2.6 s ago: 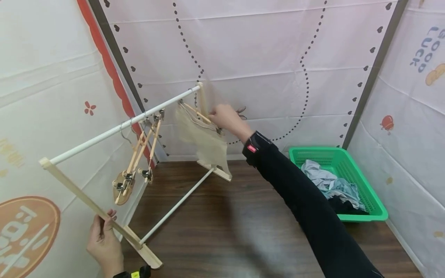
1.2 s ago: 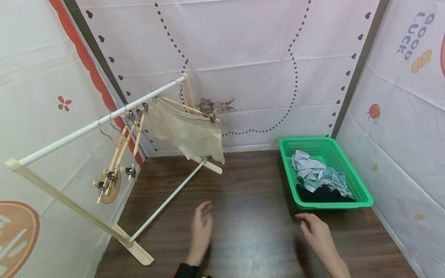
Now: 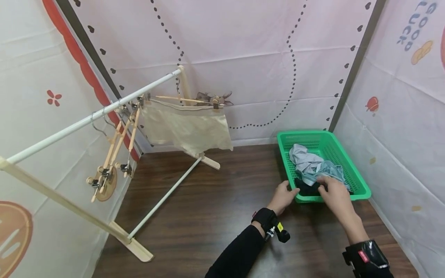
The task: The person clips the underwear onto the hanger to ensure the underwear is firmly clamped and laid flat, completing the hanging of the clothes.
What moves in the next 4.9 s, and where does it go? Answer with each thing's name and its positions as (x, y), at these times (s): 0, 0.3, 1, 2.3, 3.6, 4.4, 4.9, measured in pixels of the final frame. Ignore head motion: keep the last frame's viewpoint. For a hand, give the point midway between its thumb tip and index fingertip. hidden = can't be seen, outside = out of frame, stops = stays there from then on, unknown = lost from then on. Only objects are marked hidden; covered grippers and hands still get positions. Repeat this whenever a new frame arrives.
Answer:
black underwear: (309, 189) (310, 187) (312, 188) (288, 170) (232, 199) (239, 218) (240, 221)
left hand: (284, 183) (284, 183) (284, 183) (264, 182) (209, 200) (209, 208) (221, 191)
right hand: (307, 183) (309, 185) (310, 184) (290, 156) (240, 189) (242, 206) (230, 209)

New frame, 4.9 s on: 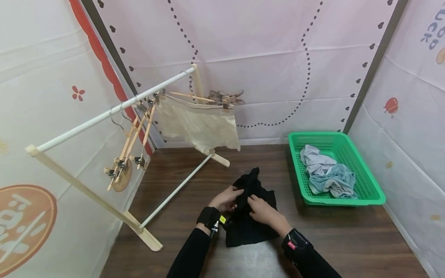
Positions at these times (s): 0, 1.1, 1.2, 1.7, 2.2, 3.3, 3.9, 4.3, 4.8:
black underwear: (249, 216) (229, 189) (230, 189) (240, 192) (235, 192) (239, 197) (237, 196) stops
left hand: (231, 188) (247, 165) (250, 173) (233, 212) (240, 215) (222, 165) (218, 161) (225, 184) (221, 184)
right hand: (239, 206) (221, 188) (232, 197) (252, 189) (243, 183) (244, 184) (245, 184) (245, 182) (237, 187)

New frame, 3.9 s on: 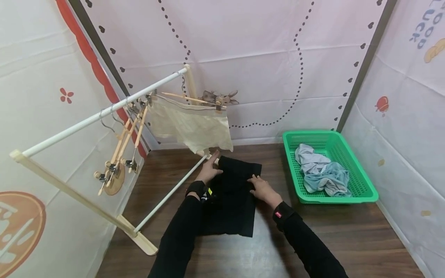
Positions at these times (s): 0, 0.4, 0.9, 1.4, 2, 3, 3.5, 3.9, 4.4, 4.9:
wooden clip hanger: (140, 130) (140, 130) (140, 130) (140, 130) (140, 130) (140, 130) (141, 130) (143, 129) (144, 126) (183, 155)
left hand: (214, 162) (220, 185) (217, 185) (220, 187) (132, 222) (95, 206) stops
right hand: (240, 184) (241, 182) (232, 188) (232, 188) (232, 189) (155, 159) (127, 143) (127, 145) (130, 140) (172, 173)

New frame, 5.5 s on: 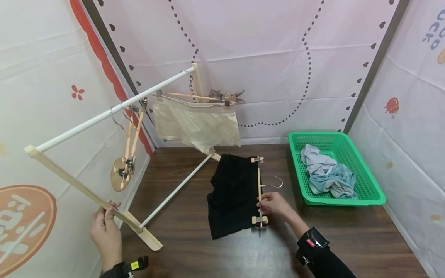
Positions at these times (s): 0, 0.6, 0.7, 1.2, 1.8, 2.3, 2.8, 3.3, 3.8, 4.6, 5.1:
wooden clip hanger: (259, 188) (269, 186) (269, 185) (269, 185) stops
left hand: (107, 202) (105, 202) (105, 202) (107, 202) (108, 201) (113, 209) (234, 222) (246, 224) (255, 210) stops
right hand: (250, 201) (262, 195) (263, 194) (265, 197) (264, 198) (267, 200) (269, 210) (272, 209) (269, 207) stops

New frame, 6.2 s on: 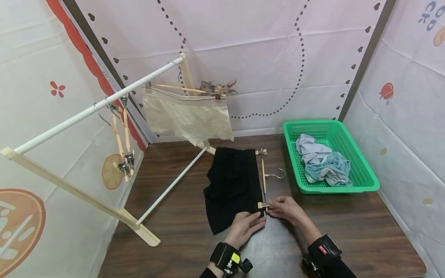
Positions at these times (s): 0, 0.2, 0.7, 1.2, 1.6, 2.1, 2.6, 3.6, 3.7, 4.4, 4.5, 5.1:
left hand: (250, 211) (247, 216) (240, 190) (232, 170) (216, 158) (217, 158) (221, 151) (233, 147) (233, 145) (234, 141) (234, 140) (238, 138)
right hand: (260, 202) (259, 204) (257, 172) (254, 163) (256, 164) (255, 157) (257, 145) (249, 146) (249, 145) (249, 142) stops

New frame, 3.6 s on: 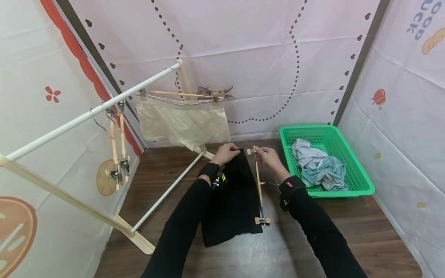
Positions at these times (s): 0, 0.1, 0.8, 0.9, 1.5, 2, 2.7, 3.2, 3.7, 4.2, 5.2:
left hand: (230, 151) (230, 149) (230, 145) (231, 145) (235, 143) (236, 142) (217, 164) (169, 198) (79, 224) (91, 207) (93, 208)
right hand: (246, 150) (246, 149) (246, 146) (245, 146) (243, 146) (244, 145) (249, 152) (254, 169) (264, 203) (255, 203) (250, 197)

